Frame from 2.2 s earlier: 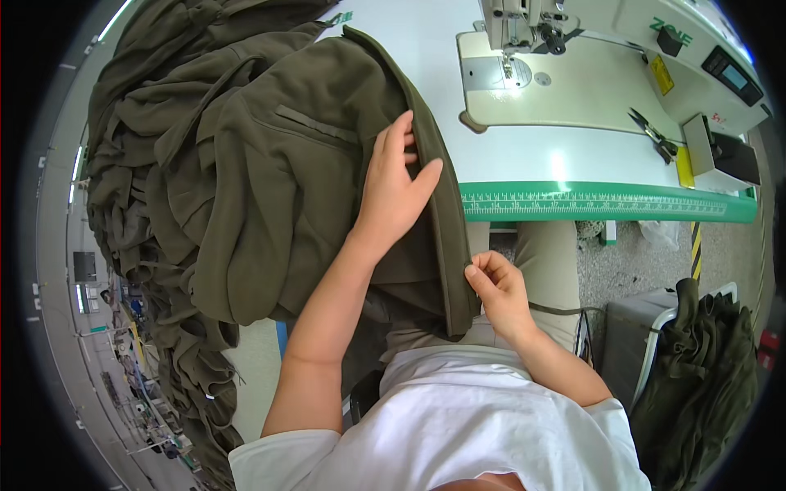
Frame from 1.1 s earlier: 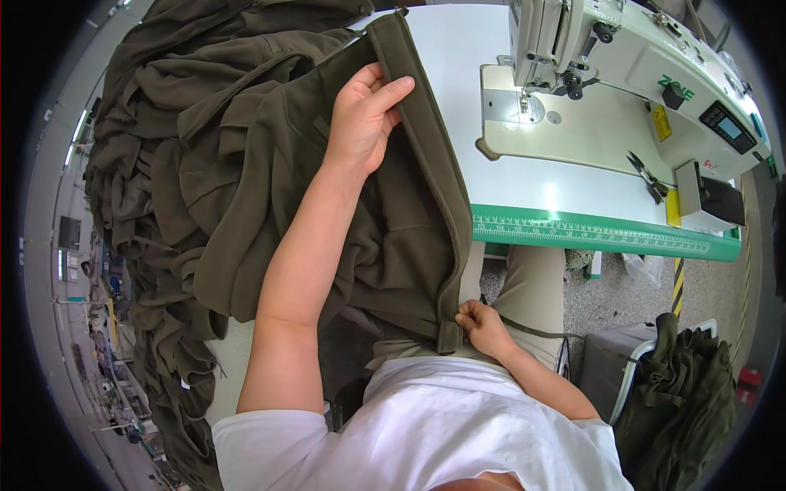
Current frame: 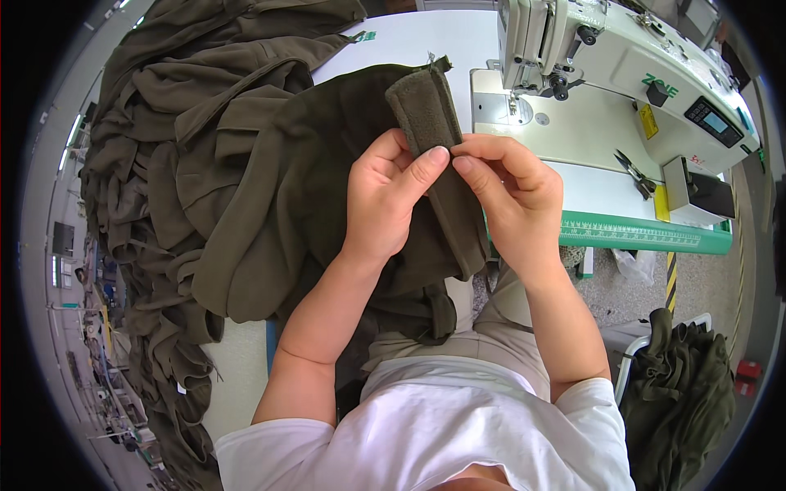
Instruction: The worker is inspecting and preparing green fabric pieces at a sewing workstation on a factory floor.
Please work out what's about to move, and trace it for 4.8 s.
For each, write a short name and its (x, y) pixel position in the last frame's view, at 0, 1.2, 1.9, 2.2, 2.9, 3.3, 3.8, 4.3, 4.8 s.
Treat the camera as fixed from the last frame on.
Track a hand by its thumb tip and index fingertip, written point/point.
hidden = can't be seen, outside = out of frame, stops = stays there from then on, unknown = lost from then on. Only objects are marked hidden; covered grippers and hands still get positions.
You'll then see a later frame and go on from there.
olive green fleece jacket: (338, 196) (367, 225) (368, 229) (369, 231) (369, 233) (368, 235) stops
narrow olive fabric tape: (510, 322) (491, 295) (490, 300) (489, 299) (489, 301) (488, 300) (487, 301) (488, 301) (494, 299)
left hand: (439, 150)/(437, 137) (451, 136)/(441, 137) (459, 142)/(448, 142) (460, 142)/(450, 145) (455, 148)/(448, 129) (457, 173)/(447, 117) (450, 167)/(438, 113) (452, 171)/(440, 116) (437, 180)/(426, 122)
right hand: (462, 160)/(460, 151) (466, 182)/(467, 166) (476, 180)/(476, 167) (471, 185)/(476, 167) (468, 177)/(470, 171) (465, 181)/(466, 172) (463, 176)/(466, 170) (462, 175)/(465, 175) (455, 198)/(456, 182)

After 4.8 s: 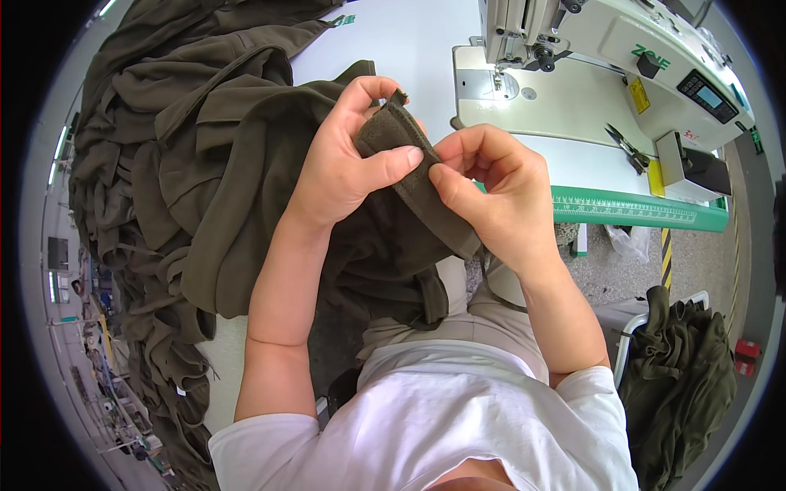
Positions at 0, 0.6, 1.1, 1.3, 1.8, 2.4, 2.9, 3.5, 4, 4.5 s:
olive green fleece jacket: (350, 223) (337, 243) (337, 247) (337, 248) (339, 248) (346, 229) (352, 225) stops
narrow olive fabric tape: (485, 280) hidden hidden hidden (470, 302) (483, 281) stops
left hand: (418, 156)/(404, 97) (410, 196)/(405, 137) (398, 206)/(388, 186) (394, 214)/(384, 189) (402, 205)/(393, 185) (414, 144)/(420, 134) (418, 133)/(425, 121) (432, 153)/(426, 125) (429, 148)/(422, 115) (425, 139)/(426, 116)
right hand: (438, 175)/(439, 158) (429, 197)/(437, 185) (425, 205)/(429, 195) (424, 208)/(428, 195) (424, 206)/(431, 197) (438, 180)/(434, 177) (445, 174)/(443, 169) unknown

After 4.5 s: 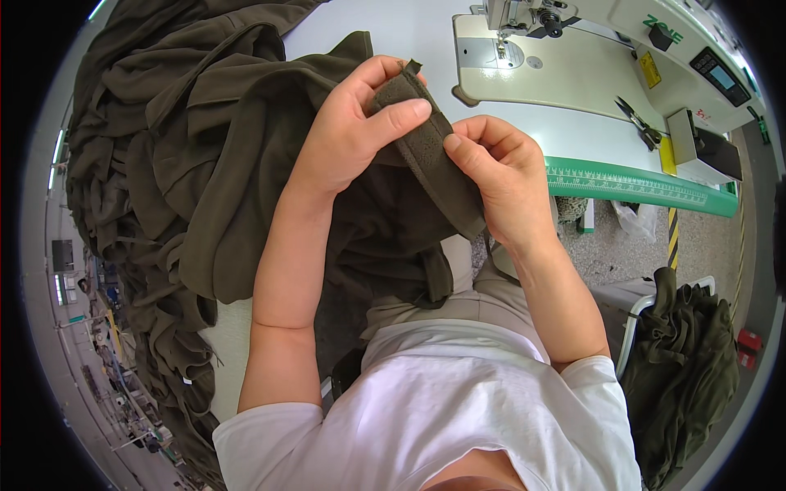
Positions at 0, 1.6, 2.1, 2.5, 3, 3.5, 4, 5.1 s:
olive green fleece jacket: (350, 199) (356, 191) (356, 193) (355, 192) (353, 189) (356, 179) (353, 179) (351, 169)
narrow olive fabric tape: (490, 258) (489, 258) (488, 242) (488, 243) (487, 255) (488, 246) (486, 252) (487, 270)
left hand: (423, 105)/(423, 82) (408, 75)/(425, 82) (406, 76)/(425, 82) unknown
right hand: (449, 141)/(446, 141) (459, 138)/(465, 136) (493, 117)/(491, 116) (492, 122)/(488, 117) (455, 159)/(458, 152) (488, 85)/(476, 86) (448, 135)/(448, 133) (457, 214)/(463, 205)

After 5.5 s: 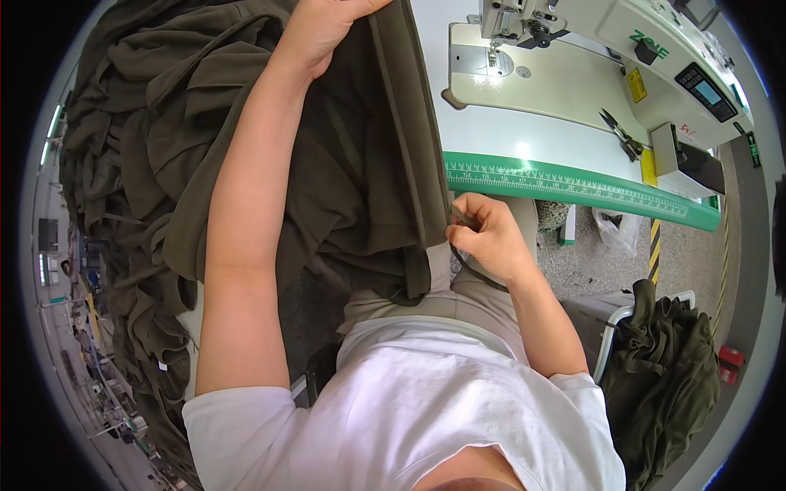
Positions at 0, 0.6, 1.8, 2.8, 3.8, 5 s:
olive green fleece jacket: (341, 153) (339, 166) (353, 175) (351, 176) (344, 174) (340, 177)
narrow olive fabric tape: (462, 261) (464, 260) (468, 254) (466, 248) (463, 241) (463, 239)
left hand: outside (408, 28)/(420, 35) (415, 54)/(424, 64) (430, 85)/(423, 52) (427, 86)/(418, 54) (415, 90)/(411, 57)
right hand: (448, 234)/(455, 229) (458, 198)/(459, 180) (449, 132)/(440, 107) (452, 112)/(440, 113) (452, 105)/(440, 113) (438, 111)/(434, 121)

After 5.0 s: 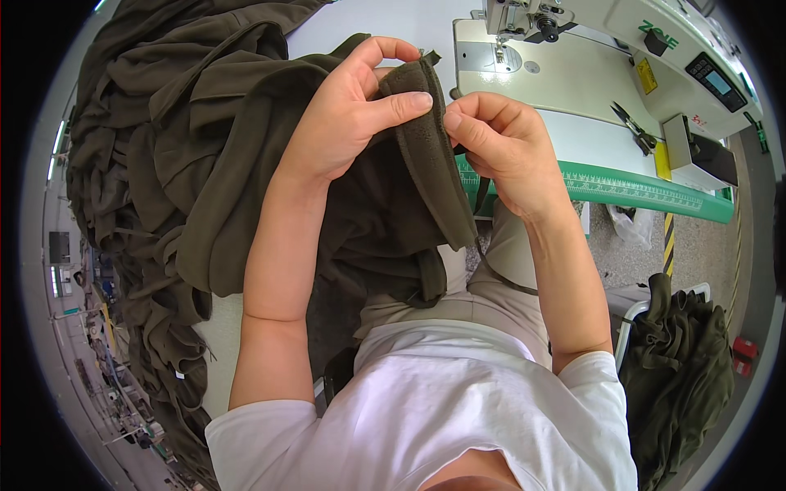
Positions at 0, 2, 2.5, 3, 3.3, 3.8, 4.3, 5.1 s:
olive green fleece jacket: (350, 187) (360, 217) (360, 216) (361, 216) (360, 212) (337, 210) (335, 205) (336, 194)
left hand: (422, 93)/(416, 58) (415, 119)/(421, 120) unknown
right hand: (448, 114)/(444, 124) (443, 112)/(436, 123) (445, 109)/(439, 121) (448, 109)/(440, 122) (442, 115)/(440, 131) (417, 147)/(421, 150) (416, 147)/(416, 145) (430, 166)/(436, 161)

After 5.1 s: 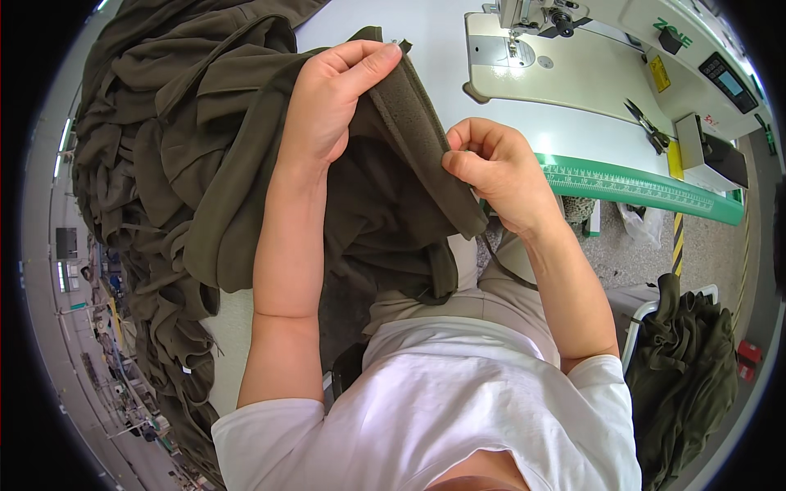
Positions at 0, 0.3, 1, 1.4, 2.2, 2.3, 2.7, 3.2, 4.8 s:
olive green fleece jacket: (346, 190) (346, 190) (351, 196) (345, 195) (339, 188) (326, 171) (318, 160) (353, 155) (382, 180)
narrow olive fabric tape: (491, 254) (493, 255) (493, 259) (477, 264) (468, 268) (466, 261) (487, 268) (486, 216) (552, 274)
left hand: (391, 52)/(401, 62) (399, 63)/(407, 66) (414, 83)/(408, 73) (418, 50)/(414, 38) outside outside outside outside (455, 109)/(453, 88)
right hand: (444, 162)/(450, 157) (452, 161)/(458, 156) (455, 166)/(461, 161) (457, 163)/(461, 156) (448, 155)/(454, 146) (435, 165)/(442, 155) (439, 192)/(446, 184) (457, 223)/(462, 212) (466, 235)/(469, 227)

